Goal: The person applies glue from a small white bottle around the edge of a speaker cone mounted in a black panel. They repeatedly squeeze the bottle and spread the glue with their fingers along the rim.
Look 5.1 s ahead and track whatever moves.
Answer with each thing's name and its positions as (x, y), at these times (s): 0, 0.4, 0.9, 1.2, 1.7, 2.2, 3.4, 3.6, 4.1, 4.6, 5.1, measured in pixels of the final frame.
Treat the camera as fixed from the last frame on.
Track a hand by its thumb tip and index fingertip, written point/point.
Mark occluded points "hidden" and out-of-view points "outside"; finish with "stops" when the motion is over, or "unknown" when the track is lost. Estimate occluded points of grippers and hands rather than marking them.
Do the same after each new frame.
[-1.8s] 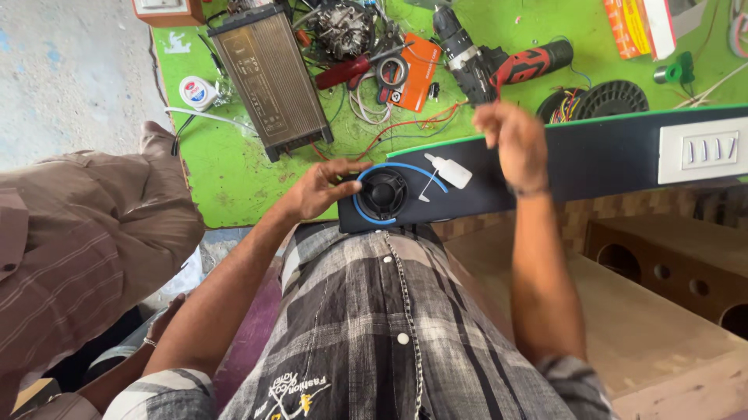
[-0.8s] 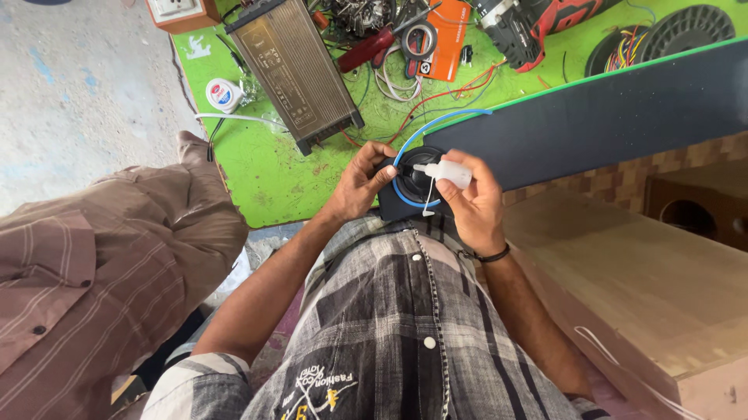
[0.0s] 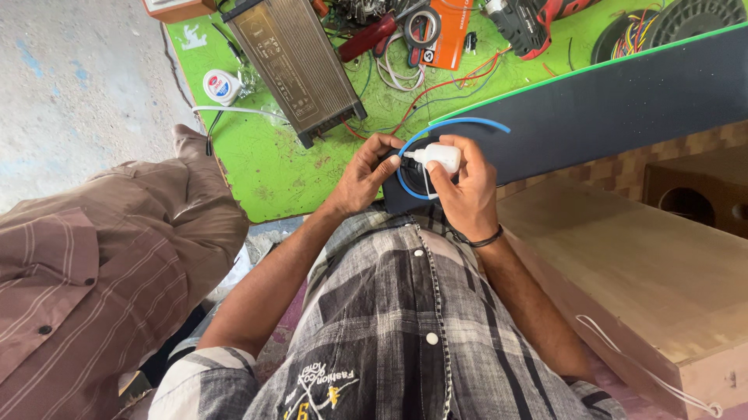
small white glue bottle: (439, 156) (443, 153) (445, 156) (453, 157) (440, 162) (434, 165) (460, 167) (459, 165) (513, 186) (542, 177) (564, 169)
blue flexible trim strip: (415, 136) (417, 136) (419, 133) (418, 137) (415, 140) (417, 141) (416, 147) (412, 150) (404, 158) (398, 159) (396, 166)
left hand: (398, 159)/(402, 147) (400, 159)/(405, 148) (402, 160)/(405, 148) (402, 162)/(405, 152) (398, 165)/(403, 154) (400, 167)/(403, 155) (399, 171)/(403, 161) (395, 176)/(399, 164) (389, 182)/(392, 172) (381, 185)/(383, 174) (381, 189)/(384, 178)
right hand: (431, 163)/(441, 141) (432, 158)/(440, 141) (438, 156)/(443, 142) (446, 155)/(451, 142) (430, 157)/(437, 143) (423, 160)/(431, 141) (452, 162)/(458, 145) (452, 168)/(466, 146) (507, 191)/(529, 170) (529, 176)/(550, 166) (432, 182)/(425, 166)

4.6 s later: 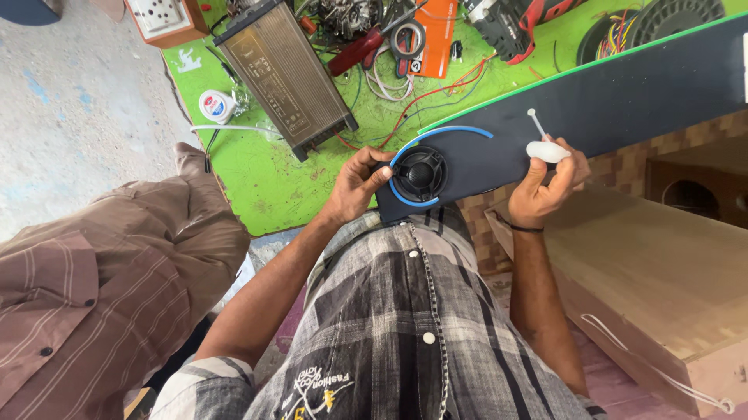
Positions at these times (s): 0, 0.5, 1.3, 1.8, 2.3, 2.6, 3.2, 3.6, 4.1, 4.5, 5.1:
small white glue bottle: (547, 152) (567, 139) stops
blue flexible trim strip: (406, 146) (405, 151) (395, 153) (409, 145) (411, 145) (408, 146) (415, 158) (421, 154) (433, 153) stops
left hand: (390, 171)/(392, 161) (391, 175)/(393, 165) (383, 175)/(390, 153) (395, 169)/(403, 146) (401, 173)/(405, 150) (398, 175)/(403, 150) (407, 174)/(421, 148) (410, 158)/(440, 149) (428, 151)/(447, 156) (425, 151)/(448, 157) (422, 152)/(433, 142)
right hand: (534, 154)/(554, 143) (440, 162)/(433, 146) (427, 147)/(408, 139) (444, 138)/(424, 129) (439, 142)/(433, 132) (442, 146)/(434, 136) (456, 163)/(455, 156) (460, 163)/(459, 157) (467, 182)/(468, 183) (463, 188)/(471, 175) (461, 168)/(465, 168)

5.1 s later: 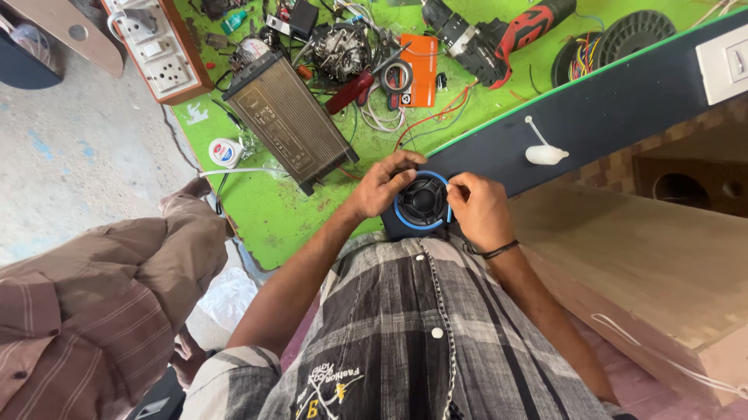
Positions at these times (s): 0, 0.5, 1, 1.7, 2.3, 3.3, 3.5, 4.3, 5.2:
small white glue bottle: (545, 154) (545, 154) (545, 154) (549, 162) (452, 188) (430, 187) (430, 185) (432, 183) (436, 180)
right hand: (449, 186)/(453, 185) (442, 183)/(447, 179) (444, 203)/(451, 196) (532, 162)/(550, 138) (448, 192)/(455, 176) (427, 189)/(434, 177) (426, 186)/(434, 176) (426, 183)/(434, 175) (431, 180)/(439, 178)

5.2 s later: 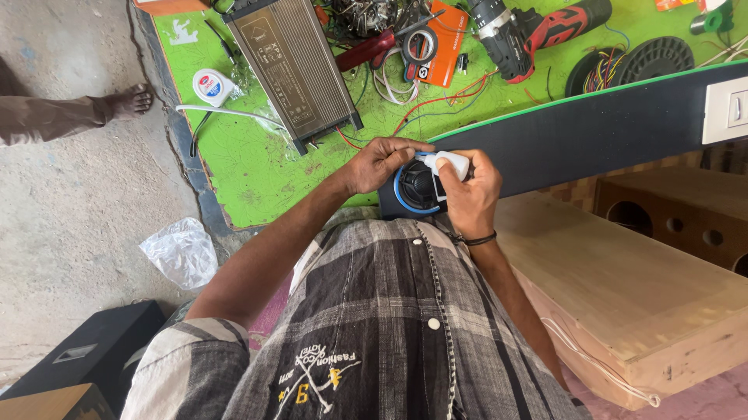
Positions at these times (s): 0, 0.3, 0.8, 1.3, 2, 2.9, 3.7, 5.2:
small white glue bottle: (449, 165) (486, 168) (535, 157) (532, 161) (538, 164) stops
left hand: (413, 151)/(430, 153) (414, 152)/(430, 153) (415, 156)/(430, 155) (408, 149)/(418, 167) (410, 154)/(416, 152) (406, 171)/(414, 151) (411, 187)/(412, 147) (418, 162)/(437, 145)
right hand: (442, 164)/(449, 163) (488, 171)/(492, 160) (523, 163)/(543, 159) (516, 164)/(545, 163) (456, 155)/(453, 146) (453, 162)/(437, 147) (450, 164)/(432, 150) (457, 195)/(460, 183)

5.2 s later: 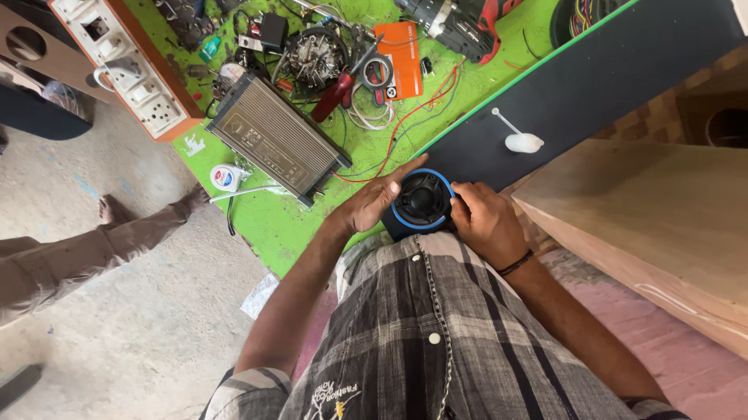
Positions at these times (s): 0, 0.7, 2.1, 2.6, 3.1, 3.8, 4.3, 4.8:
small white glue bottle: (524, 142) (524, 142) (533, 161) (483, 180) (461, 173) (454, 173) (457, 172) (520, 157)
left hand: (393, 186)/(420, 158) (406, 155)/(442, 175) (417, 148)/(452, 169) (416, 148)/(457, 155) (417, 146)/(458, 155) (417, 146)/(457, 157) (420, 147)/(455, 163) (421, 148)/(457, 166)
right hand: (455, 199)/(453, 186) (459, 215)/(454, 195) (524, 172)/(530, 144) (482, 186)/(482, 175) (457, 176)/(463, 164) (450, 174)/(458, 163) (454, 173)/(462, 164) (525, 163)/(537, 148)

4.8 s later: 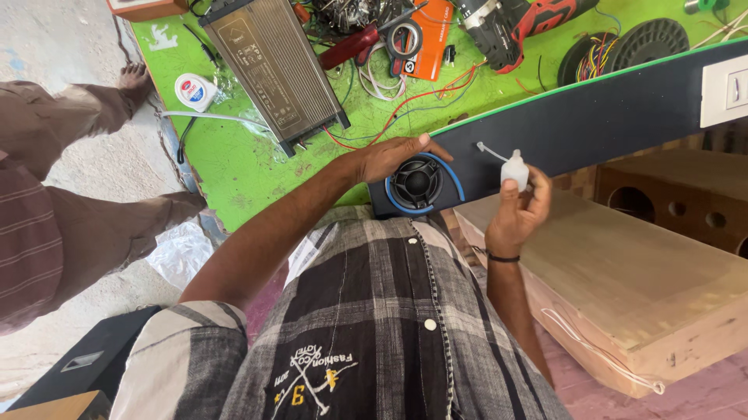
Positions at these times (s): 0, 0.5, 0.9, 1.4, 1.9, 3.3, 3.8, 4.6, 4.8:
blue flexible trim strip: (414, 155) (413, 156) (415, 157) (415, 156) (414, 155) (414, 153) (414, 154) (400, 193) (402, 198)
left hand: (426, 135)/(447, 164) (427, 137)/(447, 164) (429, 138)/(448, 167) (427, 140)/(443, 167) (428, 142)/(442, 168) (424, 138)/(441, 165) (418, 137)/(437, 158) (423, 184)/(444, 181) (429, 183)/(445, 183)
right hand: (510, 180)/(523, 169) (489, 176)/(511, 169) (493, 197)/(529, 187) (443, 190)/(449, 192) (438, 193)/(444, 197) (441, 209)/(436, 204) (440, 208)/(433, 205) (413, 220)/(412, 206) (419, 215)/(421, 203)

